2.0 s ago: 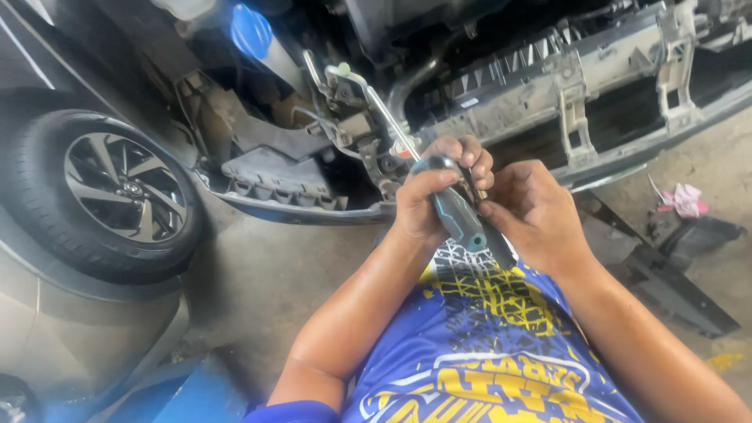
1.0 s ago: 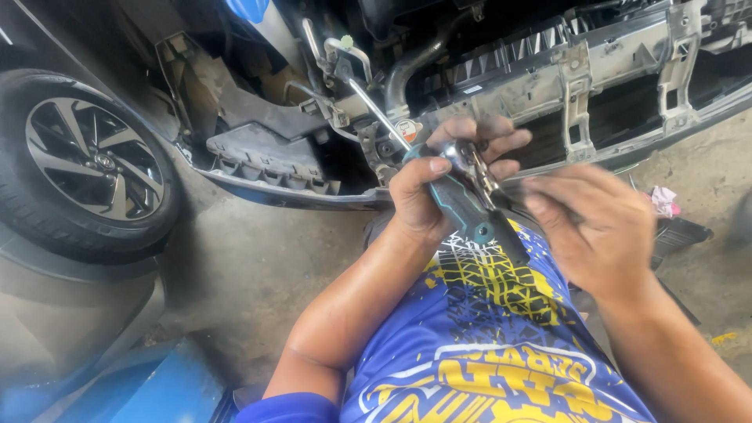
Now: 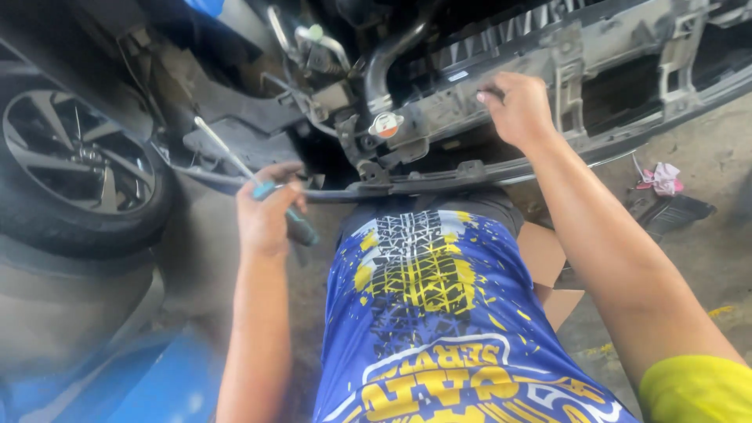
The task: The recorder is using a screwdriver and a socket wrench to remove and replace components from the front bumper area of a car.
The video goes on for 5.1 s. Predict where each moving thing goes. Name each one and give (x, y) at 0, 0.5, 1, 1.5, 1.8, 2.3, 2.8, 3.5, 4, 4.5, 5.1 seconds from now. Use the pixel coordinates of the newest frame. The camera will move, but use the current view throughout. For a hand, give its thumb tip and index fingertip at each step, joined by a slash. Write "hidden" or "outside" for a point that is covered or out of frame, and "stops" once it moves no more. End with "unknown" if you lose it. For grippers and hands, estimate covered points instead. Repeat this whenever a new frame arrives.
screwdriver with teal and black handle: (259, 184) (272, 284) (261, 275) (260, 271) (262, 272) (266, 268) (265, 268) (266, 261) (263, 255) (303, 160) (500, 120)
chrome socket wrench with black grip: (294, 220) (295, 307) (285, 298) (283, 294) (285, 294) (287, 292) (286, 292) (288, 287) (287, 280) (338, 204) (383, 157)
left hand: (296, 189)/(300, 168) (287, 283)/(284, 276) (279, 271)/(274, 262) (276, 267)/(273, 259) (279, 268)/(275, 261) (282, 267)/(277, 260) (280, 265)/(276, 258) (282, 260)/(277, 254) (278, 253)/(274, 245) (344, 168)/(343, 156) (388, 136)/(395, 132)
right hand: (481, 96)/(484, 88) (442, 91)/(447, 88) (445, 87)/(448, 86) (441, 86)/(446, 85) (437, 82)/(448, 78) (433, 82)/(450, 78) (438, 81)/(453, 83) (441, 92)/(448, 82) (428, 84)/(446, 93) (428, 193)/(426, 157) (520, 139)/(532, 101)

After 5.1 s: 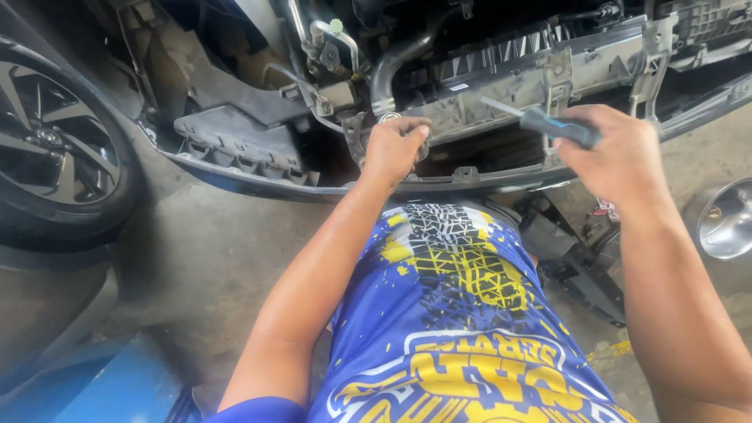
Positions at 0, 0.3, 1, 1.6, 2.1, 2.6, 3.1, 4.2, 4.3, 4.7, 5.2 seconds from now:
screwdriver with teal and black handle: (543, 121) (501, 108) (490, 102) (473, 90) (457, 98) (458, 86) (453, 104) (473, 117) (473, 114) (476, 116) (486, 122)
chrome socket wrench with black grip: (418, 148) (426, 132) (441, 99) (439, 97) (369, 129) (369, 133) (367, 131) (274, 181) (256, 198) (305, 213) (313, 213)
left hand: (428, 127)/(432, 125) (439, 121)/(436, 99) (435, 113)/(444, 92) (434, 109)/(441, 90) (429, 114)/(440, 100) (450, 105)/(428, 123) (430, 119)/(429, 117) (332, 111)/(320, 101) (302, 129)/(289, 121) (365, 161)/(332, 141) (360, 161)/(335, 143)
right hand: (562, 139)/(574, 107) (518, 126)/(522, 98) (501, 117)/(506, 92) (497, 103)/(479, 83) (464, 112)/(459, 92) (464, 137)/(450, 121) (468, 127)/(459, 111) (480, 137)/(484, 107) (491, 137)/(479, 113) (482, 130)/(487, 104) (483, 135)/(492, 111)

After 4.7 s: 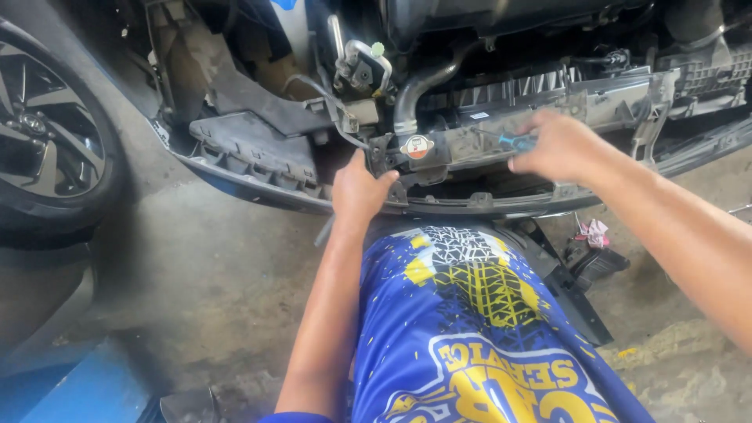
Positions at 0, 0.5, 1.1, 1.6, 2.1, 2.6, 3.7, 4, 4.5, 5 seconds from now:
screwdriver with teal and black handle: (512, 142) (521, 149) (519, 143) (515, 144) (505, 135) (501, 135) (500, 145) (499, 146) (496, 136) (512, 158)
chrome socket wrench with black grip: (331, 223) (336, 223) (288, 242) (259, 195) (262, 194) (262, 191) (262, 192) (263, 188) (259, 186) (266, 190)
left hand: (397, 176)/(364, 152) (388, 174)/(363, 154) (327, 179)/(297, 173) (302, 154)/(276, 148) (305, 151)/(247, 134) stops
right hand: (518, 156)/(523, 131) (519, 161)/(527, 139) (524, 167)/(528, 138) (520, 146)/(526, 133) (519, 140)/(528, 131) (519, 156)/(511, 130) (538, 164)/(508, 155) (506, 156)/(505, 146) (529, 157)/(502, 137) (518, 165)/(530, 145)

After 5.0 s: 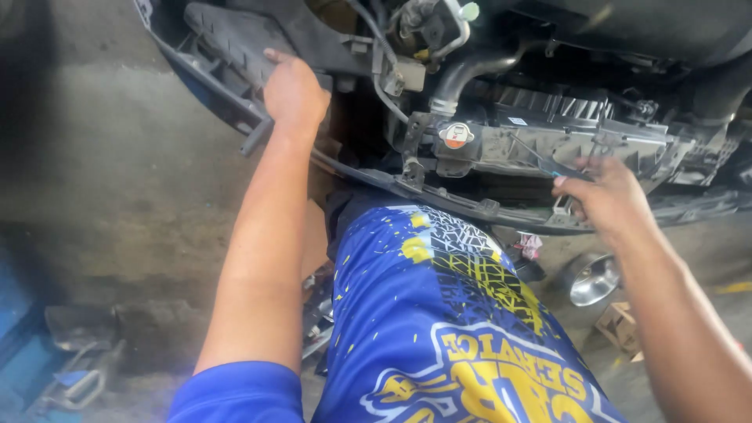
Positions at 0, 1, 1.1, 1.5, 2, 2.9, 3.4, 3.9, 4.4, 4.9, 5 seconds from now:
screwdriver with teal and black handle: (552, 167) (549, 146) (553, 156) (551, 139) (575, 138) (620, 151) (620, 143) (613, 139) (679, 154) (662, 153) (660, 153)
chrome socket wrench with black grip: (262, 130) (254, 135) (258, 131) (256, 136) (255, 134) (247, 132) (247, 134) (247, 136) hidden hidden hidden
left hand: (317, 91)/(255, 47) (319, 95)/(251, 53) (320, 89)/(253, 47) (320, 96)/(256, 52) (321, 95)/(252, 51) (322, 94)/(254, 55) (322, 92)/(253, 52) (320, 93)/(264, 62) (315, 100)/(258, 72) (317, 102)/(272, 89) (316, 103)/(272, 90)
right hand: (560, 176)/(572, 157) (568, 178)/(547, 151) (557, 177)/(549, 148) (555, 169)/(551, 142) (572, 145)/(581, 129) (619, 170)/(629, 146) (631, 158)/(629, 141) (613, 165)/(633, 138) (678, 169)/(697, 156) (665, 170)/(680, 154) (662, 169)/(677, 154)

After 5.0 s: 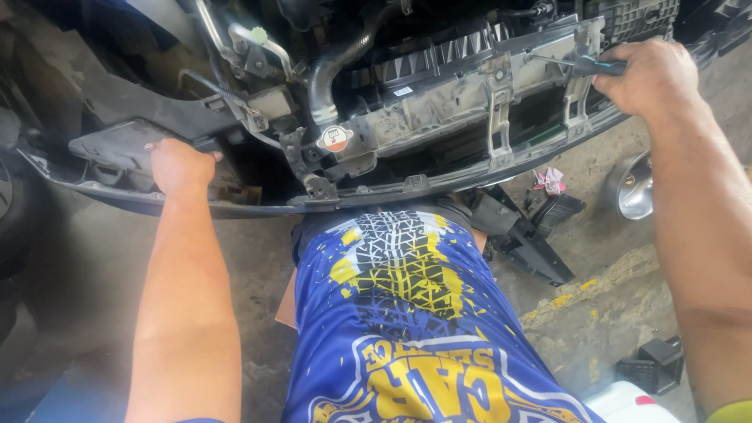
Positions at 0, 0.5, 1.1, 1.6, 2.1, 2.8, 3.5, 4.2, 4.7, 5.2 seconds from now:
screwdriver with teal and black handle: (589, 66) (586, 55) (585, 85) (608, 65) (598, 82) (592, 110) (596, 78) (620, 110) (511, 229) (469, 248)
chrome socket wrench with black grip: hidden hidden hidden hidden hidden hidden hidden hidden (349, 256) (461, 211)
left hand: (219, 153)/(177, 158) (221, 152)/(183, 155) (218, 152)/(176, 150) (216, 146)/(144, 139) (217, 144)/(162, 142) (212, 149)/(150, 145) (215, 147)/(144, 141) (209, 160)/(151, 154) (390, 199)/(387, 186) (466, 175)/(467, 187)
right hand: (596, 83)/(610, 60) (607, 73)/(598, 59) (589, 103)/(602, 69) (620, 49)/(621, 62) (607, 70)/(613, 83) (610, 99)/(608, 136) (600, 89)/(629, 76) (629, 126)/(616, 137) (492, 254)/(497, 240) (486, 307)/(478, 244)

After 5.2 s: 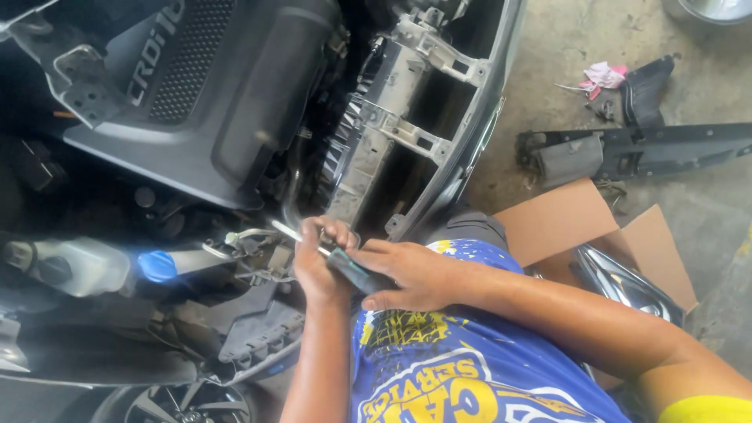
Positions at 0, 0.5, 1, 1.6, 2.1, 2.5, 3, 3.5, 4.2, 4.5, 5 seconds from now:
screwdriver with teal and black handle: (343, 264) (372, 242) (482, 187) (564, 153) (540, 154) (534, 153) (509, 146) (462, 190) (501, 212) (537, 229) (530, 208)
chrome socket wrench with black grip: (330, 242) (365, 224) (471, 168) (545, 124) (520, 130) (488, 149) (451, 169) (419, 188) (469, 235) (512, 254) (508, 225)
left hand: (311, 222)/(323, 225) (351, 228)/(338, 207) (467, 161)/(447, 144) (509, 115)/(518, 82) (484, 111)/(510, 118) (504, 114)/(511, 114) (484, 118)/(478, 109) (430, 168)/(421, 166) (468, 217)/(457, 218) (501, 235)/(493, 238) (497, 207)/(490, 209)
right hand: (369, 302)/(353, 257) (407, 244)/(391, 235) (519, 199)/(493, 200) (590, 146)/(563, 162) (570, 146)/(545, 144) (568, 184)/(533, 161) (545, 169)/(523, 148) outside outside outside outside

